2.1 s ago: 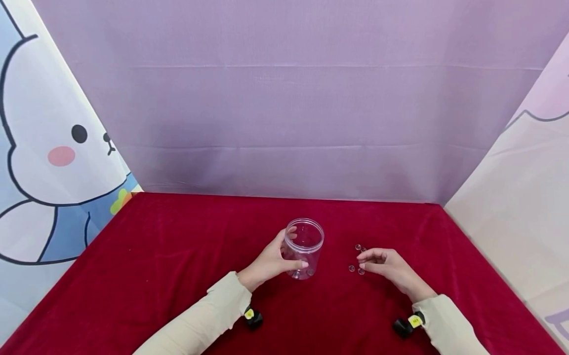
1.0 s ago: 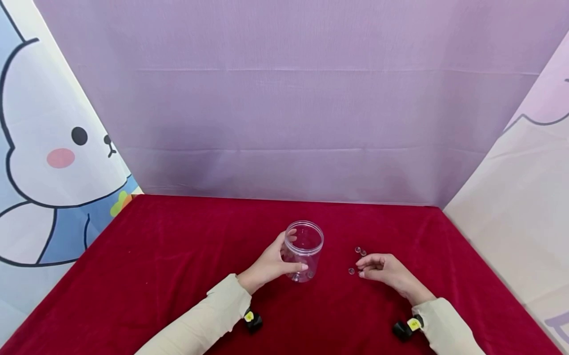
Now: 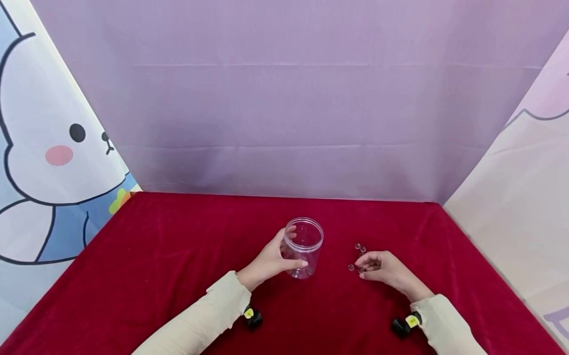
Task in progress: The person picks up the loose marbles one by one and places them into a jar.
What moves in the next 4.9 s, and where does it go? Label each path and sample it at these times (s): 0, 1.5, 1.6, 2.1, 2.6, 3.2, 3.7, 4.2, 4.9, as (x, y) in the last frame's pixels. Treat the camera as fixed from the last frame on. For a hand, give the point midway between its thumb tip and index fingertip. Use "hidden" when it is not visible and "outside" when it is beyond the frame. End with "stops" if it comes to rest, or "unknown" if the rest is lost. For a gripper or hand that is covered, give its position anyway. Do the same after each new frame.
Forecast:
clear glass marble: (361, 270) (360, 265) (360, 264) (360, 252) (355, 247) (348, 245) (345, 243) (341, 239) (336, 234)
right hand: (357, 272) (356, 267) (357, 265) (356, 254) (352, 249) (345, 247) (342, 245) (338, 241) (333, 236)

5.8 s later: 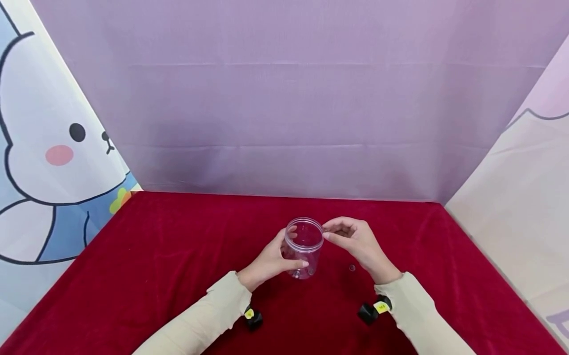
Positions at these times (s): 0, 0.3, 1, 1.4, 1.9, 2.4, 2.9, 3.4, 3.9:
right hand: (322, 232) (320, 233) (318, 232) (318, 233) (318, 233) (318, 234) (329, 236) (336, 243) (343, 248)

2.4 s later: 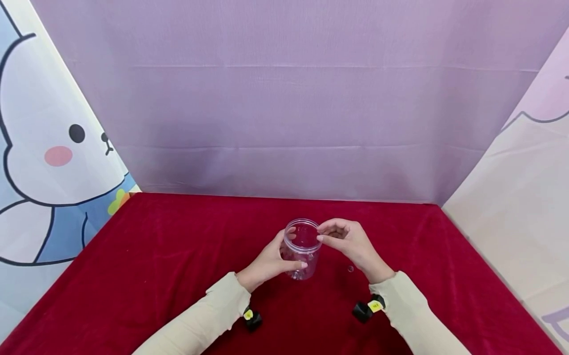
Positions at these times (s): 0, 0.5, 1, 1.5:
right hand: (317, 234) (328, 237) (335, 243) (342, 248)

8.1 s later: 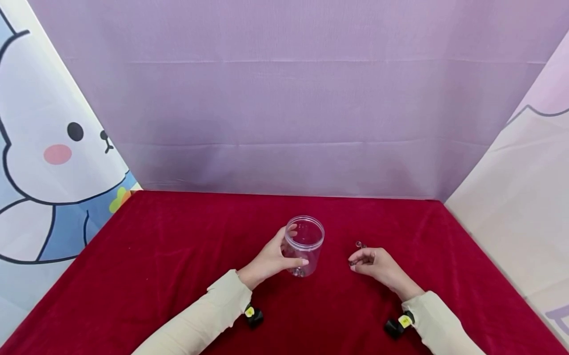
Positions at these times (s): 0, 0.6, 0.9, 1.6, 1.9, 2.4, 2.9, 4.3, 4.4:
clear glass marble: (353, 263) (352, 258) (350, 256) (347, 250) (342, 245) (343, 242) (340, 235) (328, 224) (328, 225)
right hand: (349, 266) (349, 261) (346, 259) (343, 251) (339, 247) (339, 243) (337, 237) (326, 226) (325, 226)

